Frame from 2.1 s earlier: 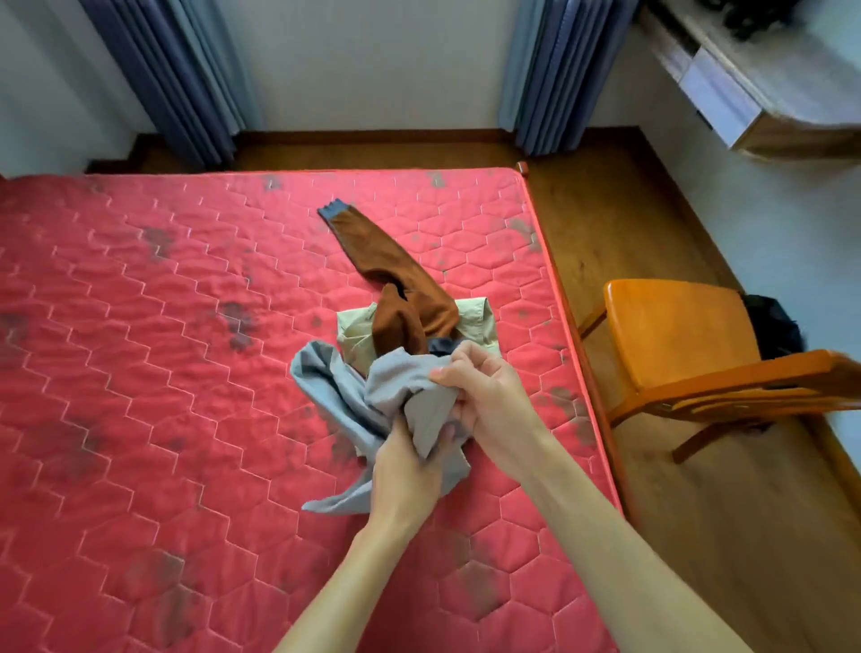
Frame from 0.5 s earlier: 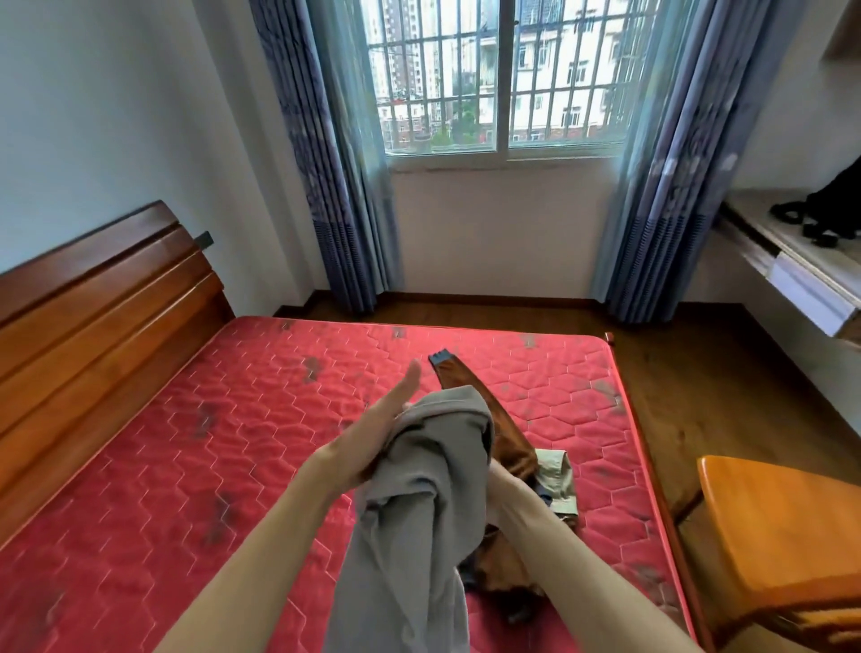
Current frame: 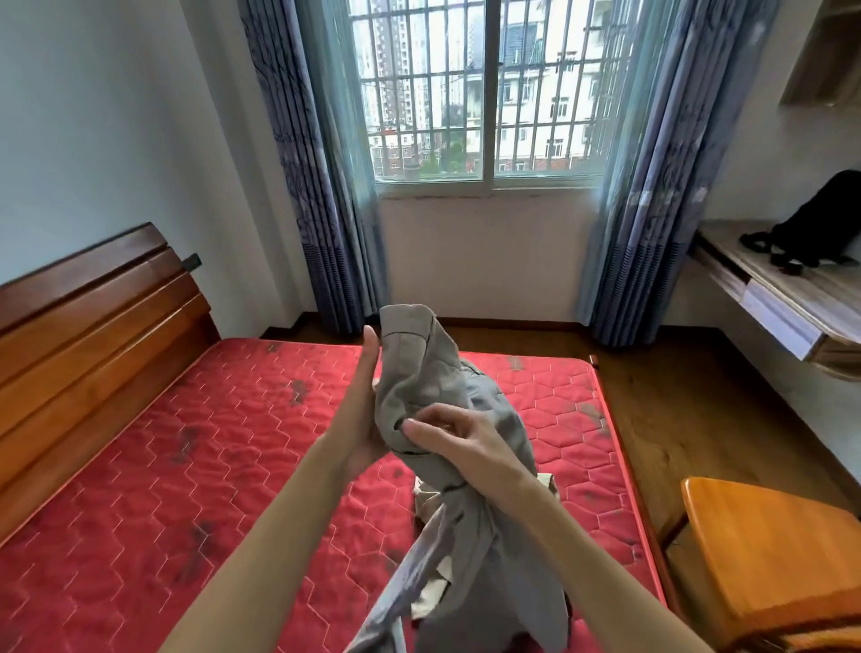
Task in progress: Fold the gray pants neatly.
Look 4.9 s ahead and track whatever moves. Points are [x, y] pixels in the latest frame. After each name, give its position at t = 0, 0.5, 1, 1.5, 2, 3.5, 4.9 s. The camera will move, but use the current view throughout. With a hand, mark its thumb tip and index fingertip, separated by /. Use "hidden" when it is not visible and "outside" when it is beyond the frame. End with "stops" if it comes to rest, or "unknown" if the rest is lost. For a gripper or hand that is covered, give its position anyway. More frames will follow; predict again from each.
gray pants: [471, 491] [454, 484] [406, 481] [371, 429] [399, 388] [444, 237] [489, 235]
left hand: [377, 331]/[443, 366] [417, 365]/[434, 359] [375, 317]/[374, 321] [282, 243]/[293, 253] [241, 233]/[247, 182] outside outside
right hand: [403, 425]/[406, 439] [499, 376]/[506, 378] [432, 461]/[424, 395] [499, 451]/[491, 422] [560, 276]/[595, 286] outside outside

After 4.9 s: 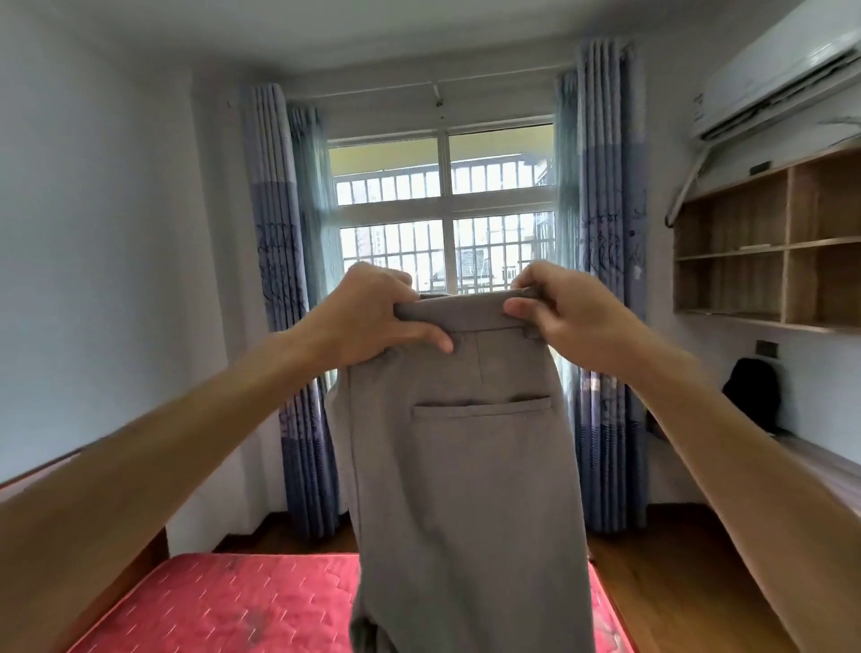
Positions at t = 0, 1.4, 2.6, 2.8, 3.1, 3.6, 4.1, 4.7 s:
gray pants: [468, 485] [453, 471] [429, 474] [432, 479] [422, 471] [418, 468] [386, 461] [245, 440]
left hand: [453, 345]/[394, 335] [342, 350]/[328, 364] [279, 513]/[356, 506] [255, 503]/[342, 497] [261, 503]/[310, 490] [342, 327]/[332, 327] [323, 318]/[330, 350] [202, 281]/[205, 285]
right hand: [504, 306]/[511, 306] [467, 261]/[477, 290] [452, 268]/[460, 285] [485, 271]/[502, 275] [494, 262]/[503, 268] [413, 253]/[426, 279] [404, 276]/[423, 309] [286, 270]/[291, 283]

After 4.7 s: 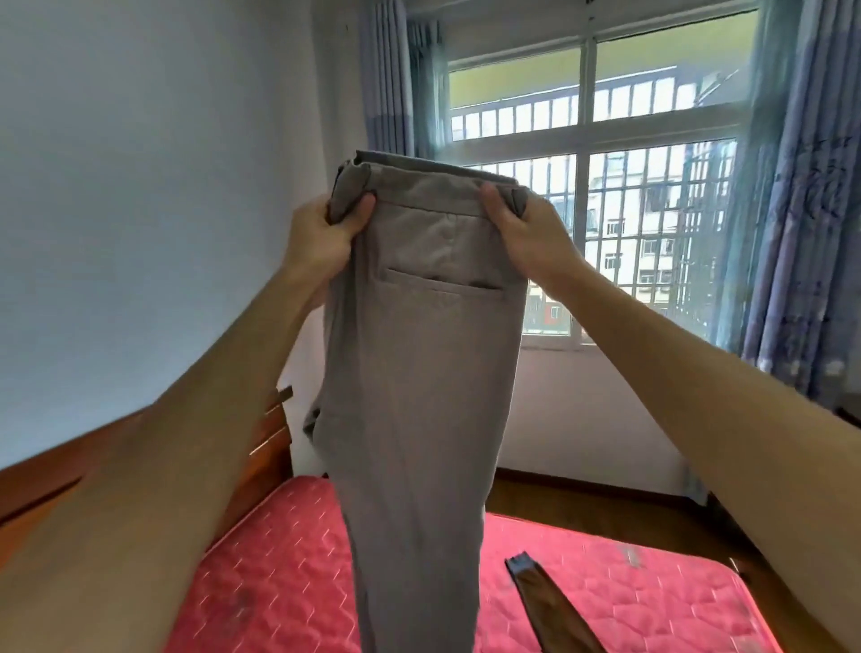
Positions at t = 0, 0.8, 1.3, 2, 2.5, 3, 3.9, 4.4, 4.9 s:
gray pants: [417, 411] outside outside outside outside outside outside outside outside
left hand: [373, 198]/[376, 205] outside unknown

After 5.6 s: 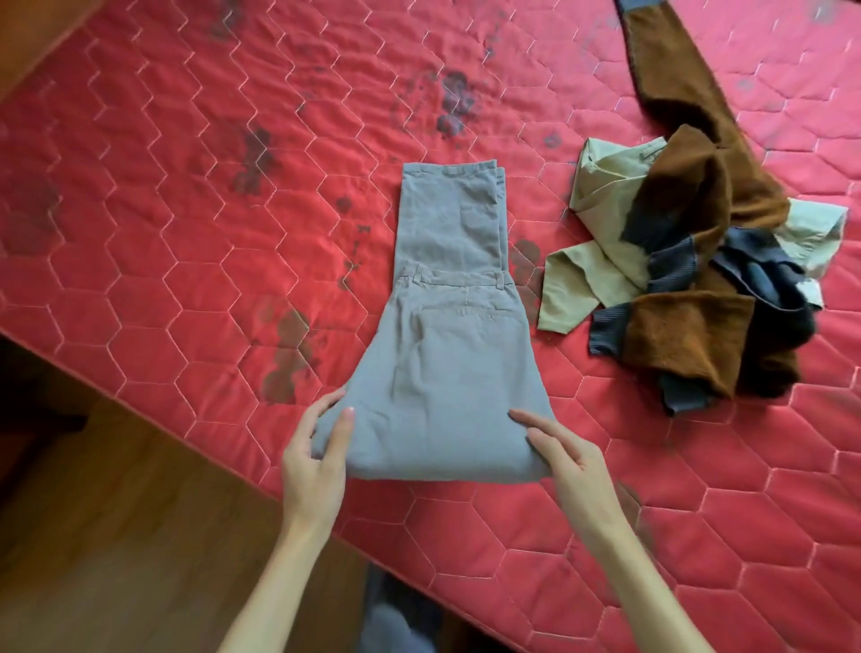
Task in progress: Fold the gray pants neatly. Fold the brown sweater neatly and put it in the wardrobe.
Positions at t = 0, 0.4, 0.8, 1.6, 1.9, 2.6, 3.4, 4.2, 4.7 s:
gray pants: [444, 343] [459, 366] [438, 238] [436, 259] [432, 245] [421, 274] stops
brown sweater with blue trim: [700, 242] [700, 242] [700, 242] [700, 242] [700, 242] [703, 247] [758, 256] outside hidden
left hand: [355, 412]/[347, 390] [367, 437]/[375, 374] [375, 185]/[336, 161] [443, 259]/[416, 236] [475, 261]/[449, 247] [671, 352]/[654, 315] [828, 231]/outside unknown
right hand: [525, 431]/[508, 415] [591, 459]/[562, 412] [500, 180]/[530, 152] [469, 257]/[492, 238] [491, 259]/[508, 252] [680, 362]/[687, 378] [773, 431]/[787, 376] unknown

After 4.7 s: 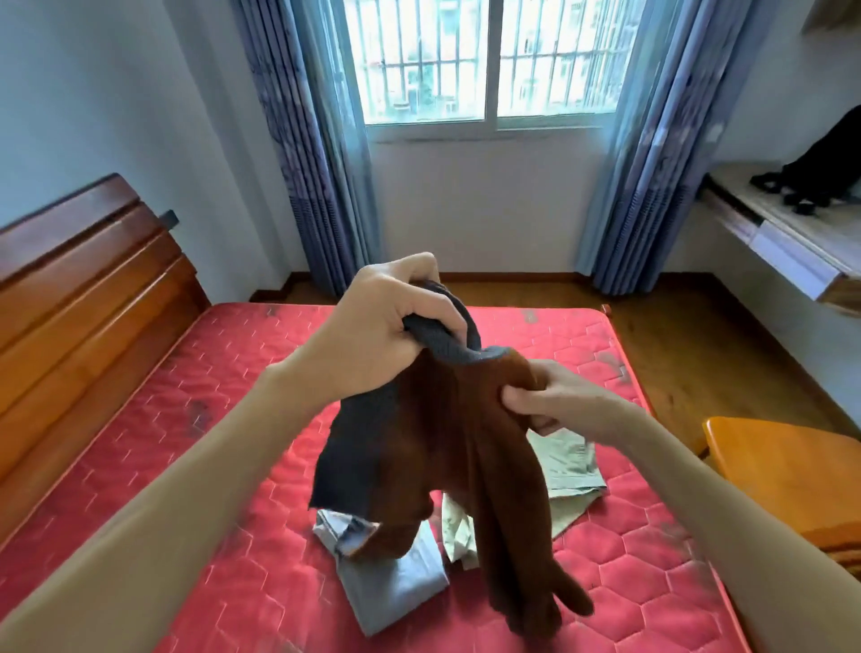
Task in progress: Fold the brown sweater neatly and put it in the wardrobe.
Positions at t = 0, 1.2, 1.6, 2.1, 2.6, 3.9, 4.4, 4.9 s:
brown sweater with blue trim: [451, 444] [530, 351] [541, 244] [524, 452] [502, 631] hidden hidden [506, 544]
left hand: [408, 333]/[460, 336] [435, 245]/[391, 208] [393, 90]/[402, 89] [395, 521]/[421, 494] outside unknown
right hand: [484, 401]/[489, 398] [676, 229]/[659, 203] [761, 96]/[753, 64] [667, 513]/[650, 489] outside unknown

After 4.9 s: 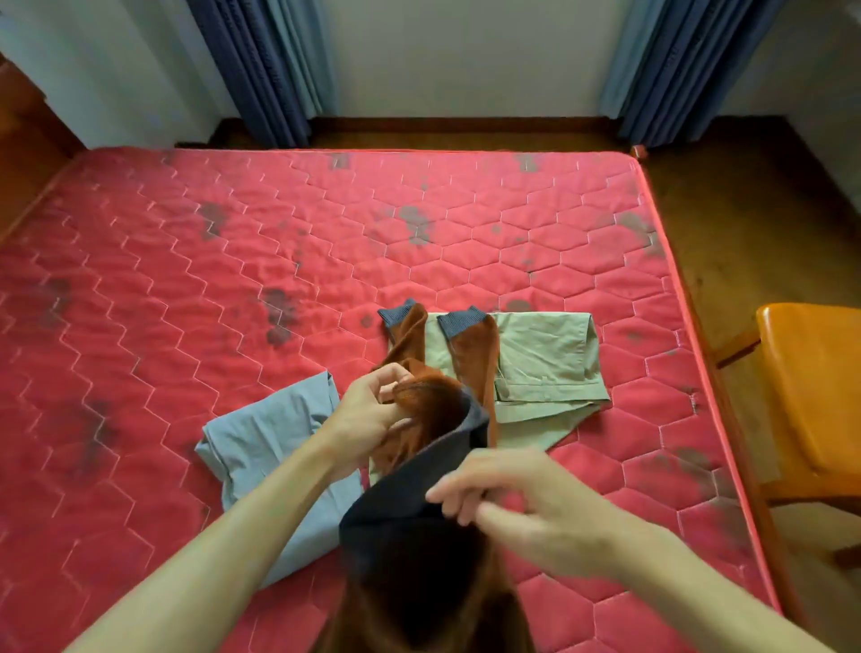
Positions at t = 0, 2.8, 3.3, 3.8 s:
brown sweater with blue trim: [424, 518] [466, 477] [462, 476] [448, 491]
left hand: [425, 412]/[413, 407] [360, 397]/[364, 376] [392, 627]/[353, 618] [376, 611]/[375, 596]
right hand: [478, 511]/[433, 502] [564, 405]/[568, 384] outside outside

